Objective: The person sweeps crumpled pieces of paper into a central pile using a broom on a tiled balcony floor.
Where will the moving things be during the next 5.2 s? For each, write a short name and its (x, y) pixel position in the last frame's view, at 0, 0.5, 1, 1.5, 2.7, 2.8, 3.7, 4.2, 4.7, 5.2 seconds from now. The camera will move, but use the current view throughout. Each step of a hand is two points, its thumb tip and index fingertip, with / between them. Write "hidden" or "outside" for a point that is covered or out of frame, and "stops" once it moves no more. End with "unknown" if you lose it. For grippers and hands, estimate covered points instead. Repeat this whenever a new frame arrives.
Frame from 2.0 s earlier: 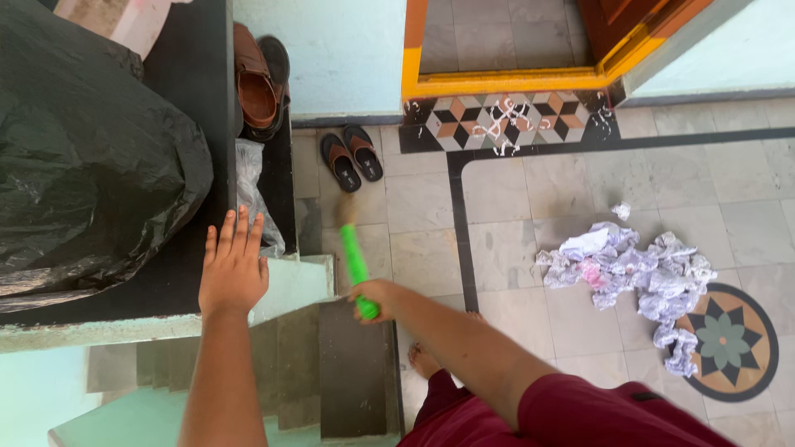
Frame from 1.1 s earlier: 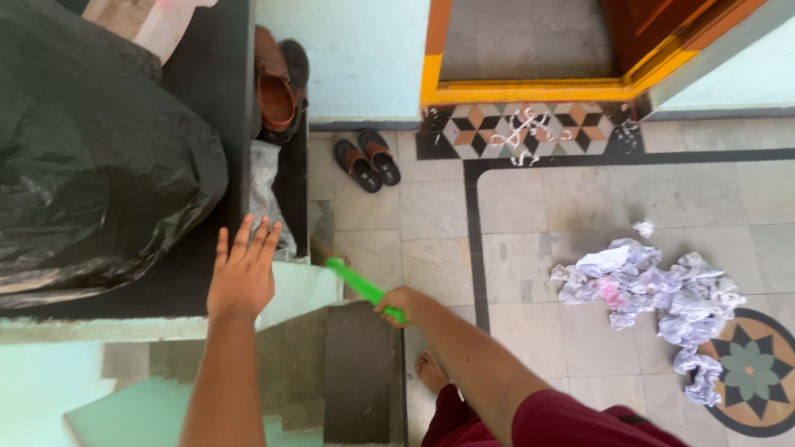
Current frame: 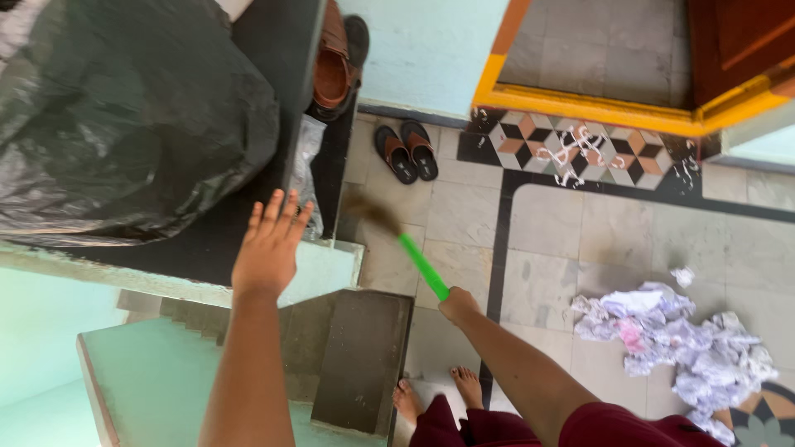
grass broom with green handle: (407, 245) (396, 216) (418, 210) (405, 256) (468, 260) (435, 272) (460, 262) (498, 207) (432, 216) (439, 234)
black and brown sandal: (394, 154) (394, 154) (394, 154) (394, 154) (394, 154) (394, 154) (394, 154) (394, 154) (416, 150) hidden
black and brown sandal: (419, 150) (419, 150) (419, 150) (419, 150) (419, 150) (419, 150) (419, 150) (419, 150) (443, 144) (430, 124)
left hand: (278, 239)/(308, 201) (320, 240)/(345, 207) (316, 246)/(345, 215) (302, 223)/(331, 192) (273, 216)/(300, 185) (273, 212)/(301, 181) (284, 213)/(310, 184) (296, 249)/(331, 215) (293, 276)/(333, 238) (283, 272)/(321, 234)
right hand: (444, 302)/(446, 296) (422, 270)/(426, 258) (435, 259)/(444, 269) (434, 331)/(441, 337) (477, 342)/(487, 336) (470, 346)/(476, 342) (501, 322)/(507, 320) (495, 259)/(504, 254) (456, 272)/(455, 246) (460, 288)/(460, 282)

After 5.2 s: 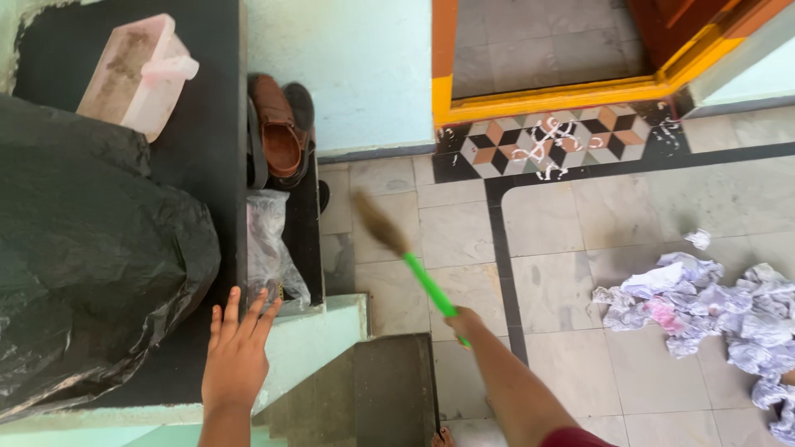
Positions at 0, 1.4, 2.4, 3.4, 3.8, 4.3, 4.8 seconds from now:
grass broom with green handle: (415, 266) (434, 252) (454, 231) (434, 236) (402, 270) (411, 269) (486, 239)
left hand: (240, 345)/(276, 297) (258, 293)/(280, 246) (286, 265)/(314, 222) (286, 269)/(315, 229) (284, 280)/(315, 232) (284, 299)/(325, 258) (301, 282)/(311, 237)
right hand: (445, 318)/(445, 311) (466, 311)/(470, 314) (427, 269)/(431, 271) (392, 279)/(394, 280) (417, 311)/(422, 312) (438, 330)/(444, 334) (478, 298)/(482, 297)

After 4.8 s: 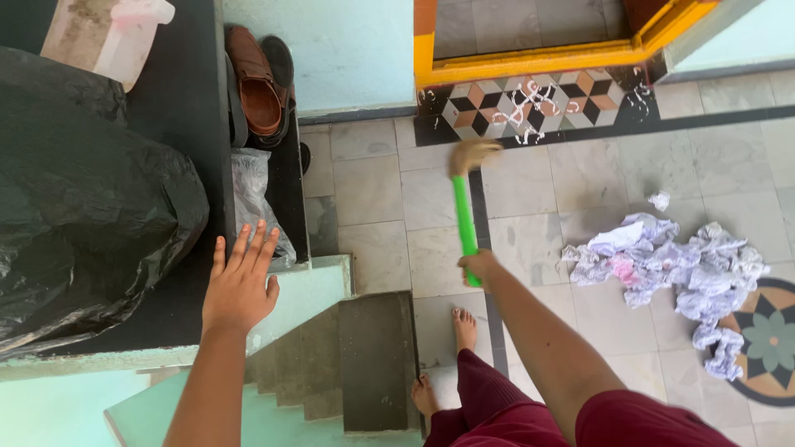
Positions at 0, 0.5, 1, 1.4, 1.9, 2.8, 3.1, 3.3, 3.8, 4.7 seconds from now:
grass broom with green handle: (463, 205) (427, 233) (436, 188) (484, 170) (495, 169) (581, 162) (496, 152) (523, 139) (635, 107) (656, 166)
left hand: (270, 278)/(274, 231) (245, 327)/(245, 278) (368, 258)/(348, 222) (425, 257)/(408, 222) (430, 170)/(416, 133) (508, 133)/(499, 93) (532, 109)/(537, 64) (541, 102)/(550, 61) (574, 92)/(583, 54) (618, 98)/(644, 65)
right hand: (459, 264)/(463, 263) (458, 277)/(463, 279) (467, 238)/(471, 241) (466, 227)/(470, 234) (498, 214)/(502, 219) (559, 210)/(563, 220) (527, 188)/(526, 185) (547, 198)/(548, 195) (598, 149)/(595, 163) (625, 213)/(620, 221)

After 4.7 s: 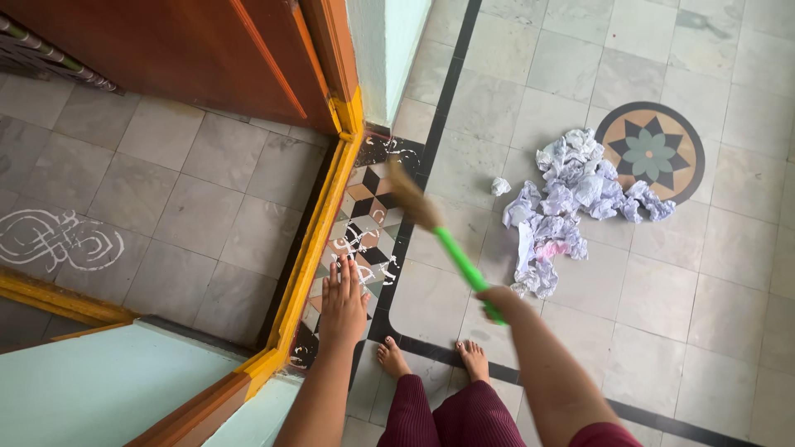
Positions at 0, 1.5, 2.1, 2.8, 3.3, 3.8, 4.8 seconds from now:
grass broom with green handle: (445, 238) (538, 300) (631, 278) (639, 375) (604, 388) (612, 340) (566, 369)
pile of crumpled paper: (565, 202) (577, 221) (616, 196) (598, 176) stops
left hand: (367, 290)/(350, 258) (467, 325)/(454, 286) (477, 350)/(467, 308) (519, 354)/(517, 310) (523, 342)/(518, 297) (508, 318)/(506, 273) (514, 284)/(523, 240)
right hand: (472, 294)/(476, 296) (584, 419)/(596, 395) (654, 360)/(670, 359) (699, 432)/(701, 428) (701, 445)/(698, 446) outside (538, 387)/(541, 392)

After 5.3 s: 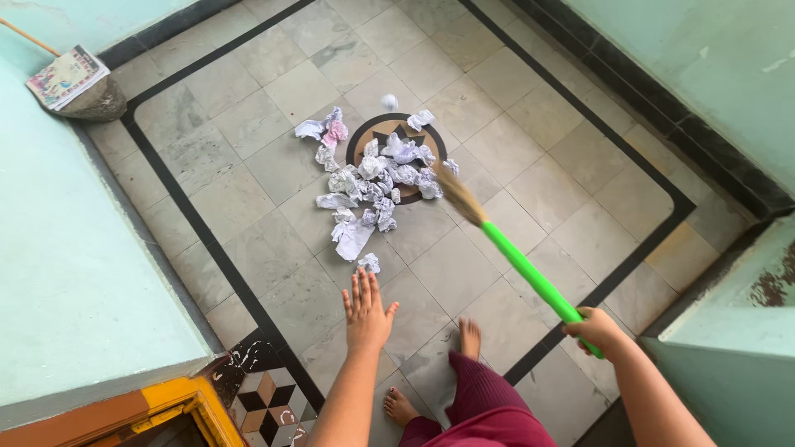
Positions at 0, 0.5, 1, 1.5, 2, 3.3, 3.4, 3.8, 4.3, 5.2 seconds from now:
grass broom with green handle: (503, 245) (441, 192) (451, 199) (379, 176) (391, 299) (385, 187) (376, 224) (347, 225) (390, 218) (421, 158)
pile of crumpled paper: (373, 178) (363, 164) (338, 158) (316, 152) (312, 150) (336, 94) (306, 125) stops
left hand: (396, 302)/(369, 271) (391, 240)/(360, 218) (402, 239)/(368, 221) (359, 279)/(322, 265) (351, 303)/(312, 297) (368, 259)/(332, 255) (367, 264)/(331, 261) (362, 268)/(326, 264) stops
right hand: (563, 330)/(564, 324) (462, 231)/(468, 231) (491, 271)/(497, 258) (408, 236)/(413, 236) (454, 273)/(447, 273) (464, 200)/(459, 192) (465, 230)/(455, 218) (395, 216)/(393, 213) (460, 197)/(453, 191) (477, 163)/(482, 157)

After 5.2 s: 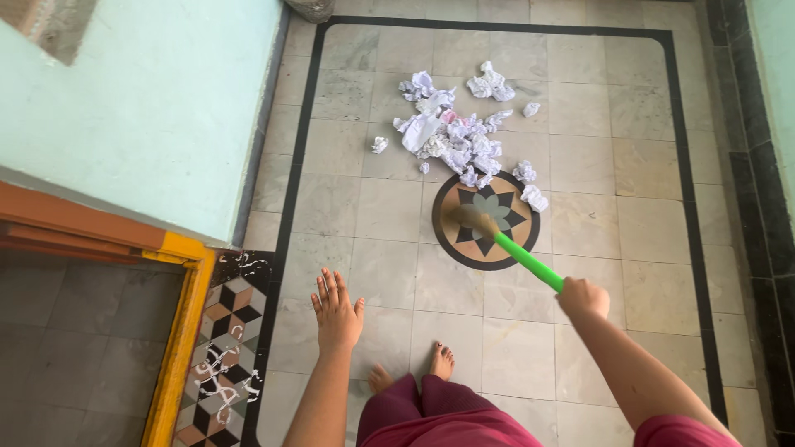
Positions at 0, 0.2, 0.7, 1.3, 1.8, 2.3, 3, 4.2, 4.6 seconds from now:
grass broom with green handle: (508, 245) (448, 253) (372, 248) (302, 273) (370, 141) (302, 140) (337, 114) outside outside
left hand: (361, 300)/(334, 273) (342, 303)/(310, 282) (286, 282)/(257, 253) (253, 256)/(220, 234) (262, 180)/(225, 165) (244, 164)/(207, 143) (254, 70)/(244, 44) outside outside
right hand: (556, 295)/(567, 293) (515, 319)/(524, 305) (414, 282)/(426, 289) (375, 281)/(376, 276) (384, 188)/(394, 193) (341, 174)/(350, 175) (361, 150)/(375, 150) outside outside

